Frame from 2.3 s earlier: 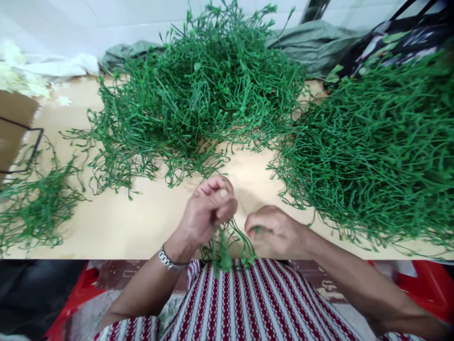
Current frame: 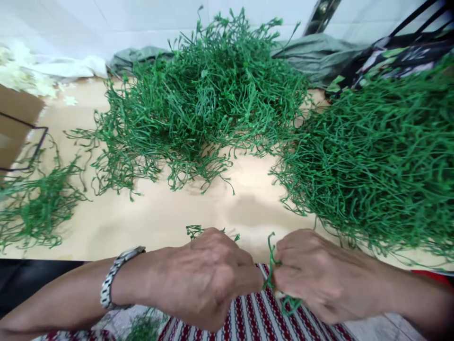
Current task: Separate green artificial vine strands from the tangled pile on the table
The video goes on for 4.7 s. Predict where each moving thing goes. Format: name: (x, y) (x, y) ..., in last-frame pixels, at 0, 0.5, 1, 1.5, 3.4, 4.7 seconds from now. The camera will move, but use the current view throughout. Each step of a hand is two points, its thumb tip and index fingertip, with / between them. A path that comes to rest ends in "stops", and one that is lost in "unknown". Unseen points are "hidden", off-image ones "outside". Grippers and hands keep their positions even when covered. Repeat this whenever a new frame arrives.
green branched vine sprig: (268, 277) (243, 210) (241, 206) (245, 190) (160, 134) hidden
small bunch of green vine strands: (289, 303) (279, 208) (255, 208) (253, 209) hidden hidden
green branched vine sprig: (199, 232) (199, 232) (199, 232) (199, 232) (199, 232) (243, 221)
left hand: (214, 284)/(225, 307) (244, 204)/(239, 203) (249, 201)/(246, 202) (245, 197)/(239, 197) (159, 145)/(156, 163) (255, 219)/(249, 222)
right hand: (300, 276)/(306, 298) (264, 209)/(262, 214) (237, 220)/(240, 211) (243, 211)/(242, 219) unknown

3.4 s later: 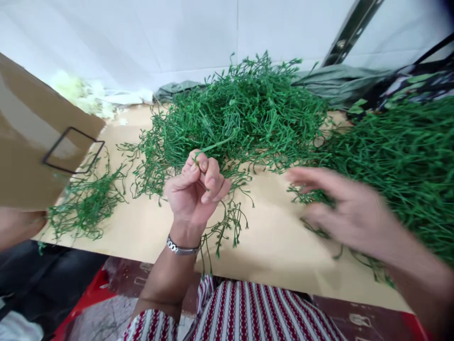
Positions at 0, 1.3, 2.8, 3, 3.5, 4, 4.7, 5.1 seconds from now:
green branched vine sprig: (227, 224) (268, 234) (272, 250) (278, 278) (252, 236) (251, 231) (256, 249) (246, 250)
small bunch of green vine strands: hidden hidden hidden hidden (271, 228) (271, 225) (277, 255) (285, 229)
left hand: (205, 159)/(202, 173) (277, 232)/(270, 234) (263, 254)/(250, 257) (253, 274)/(241, 281) (263, 223)/(259, 230) (266, 219)/(266, 220) (267, 244)/(263, 246) (260, 226)/(256, 230)

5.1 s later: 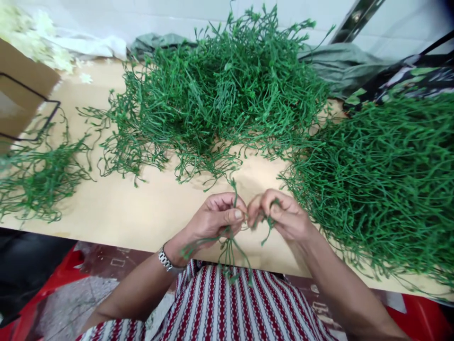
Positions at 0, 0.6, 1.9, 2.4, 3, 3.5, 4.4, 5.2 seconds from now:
green branched vine sprig: (230, 241) (244, 209) (246, 203) (253, 199) (217, 187) (136, 228) (171, 243) (203, 227)
small bunch of green vine strands: (272, 218) (257, 213) (256, 238) (300, 226) (264, 218) (243, 221) (228, 218) (221, 227)
left hand: (246, 215)/(242, 218) (263, 196)/(258, 201) (259, 205)/(253, 209) (256, 192)/(251, 198) (239, 205)/(238, 205) (184, 248)/(194, 249) (141, 250)/(152, 245) (210, 215)/(201, 224)
right hand: (269, 214)/(265, 220) (241, 217)/(240, 212) (249, 231)/(247, 239) (294, 224)/(295, 235) (241, 225)/(247, 216) (219, 233)/(228, 205) (230, 215)/(228, 221) (220, 226)/(209, 213)

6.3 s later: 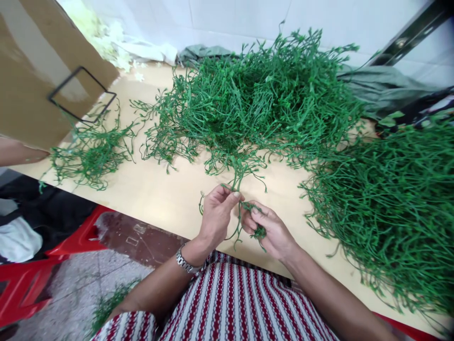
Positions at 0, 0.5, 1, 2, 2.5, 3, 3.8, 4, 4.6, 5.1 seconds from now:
green branched vine sprig: (236, 207) (239, 213) (235, 217) (238, 218) (239, 215) (239, 211) (237, 197) (236, 208) (257, 190) (265, 205)
small bunch of green vine strands: (257, 227) (257, 224) (252, 221) (253, 222) (255, 218) (256, 218) (250, 215) (254, 228) (305, 203) (337, 218)
left hand: (242, 193)/(236, 196) (247, 207)/(238, 199) (243, 205)/(232, 204) (250, 217)/(241, 214) (247, 210)/(239, 209) (242, 206)/(237, 205) (244, 188)/(236, 190) (238, 177)/(228, 183) (259, 196)/(252, 204) (265, 210)/(256, 219)
right hand: (250, 210)/(245, 212) (249, 211)/(247, 221) (245, 213)/(240, 225) (241, 219)/(244, 232) (244, 218)/(242, 225) (247, 211)/(244, 220) (241, 213)/(243, 224) (244, 226)/(250, 239) (293, 203)/(292, 213) (311, 217)/(306, 211)

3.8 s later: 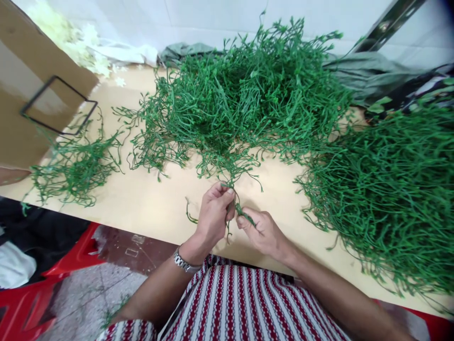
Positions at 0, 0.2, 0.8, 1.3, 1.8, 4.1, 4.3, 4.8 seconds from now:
green branched vine sprig: (231, 201) (231, 213) (251, 192) (261, 206) (265, 211) (66, 146) hidden hidden
small bunch of green vine strands: (246, 218) (251, 231) (301, 201) (333, 215) (285, 221) hidden hidden hidden
green vine sprig with many buds: hidden hidden hidden hidden hidden hidden (226, 164) (245, 185)
left hand: (238, 191)/(230, 194) (230, 180)/(221, 187) (253, 199)/(247, 207) (261, 212)/(253, 222) (272, 221)/(267, 231) (58, 140)/(65, 137) (76, 142)/(73, 133) (202, 145)/(222, 129)
right hand: (238, 216)/(240, 227) (241, 231)/(248, 243) (289, 202)/(289, 212) (307, 216)/(302, 211) (271, 226)/(269, 223) (269, 157)/(266, 158) (223, 167)/(223, 156) (246, 186)/(243, 188)

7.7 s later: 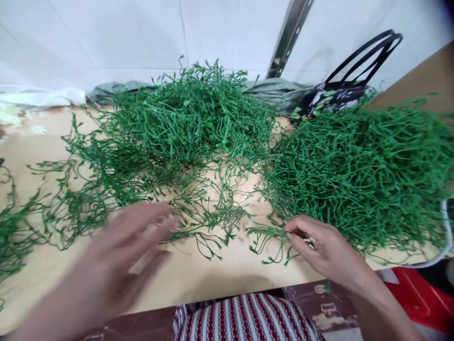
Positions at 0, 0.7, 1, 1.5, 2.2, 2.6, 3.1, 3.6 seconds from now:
green vine sprig with many buds: (277, 237) (281, 224) (252, 242) (240, 234) (248, 279) stops
tangled green vine sprig: (226, 213) (226, 213) (226, 213) (226, 213) (226, 213) (230, 233) (228, 246) (216, 236)
left hand: (157, 242)/(173, 219) (204, 239)/(208, 240) (222, 240)/(227, 241) (240, 249)/(252, 240) (221, 237)/(230, 227) (223, 220)/(235, 221) (224, 234)/(232, 234) (219, 225)/(214, 235)
right hand: (290, 236)/(288, 239) (295, 219)/(295, 222) (268, 231)/(271, 237) (259, 228)/(259, 227) (257, 232)/(258, 238) (242, 239)/(245, 244) (257, 254)/(245, 251) (256, 257)/(245, 252)

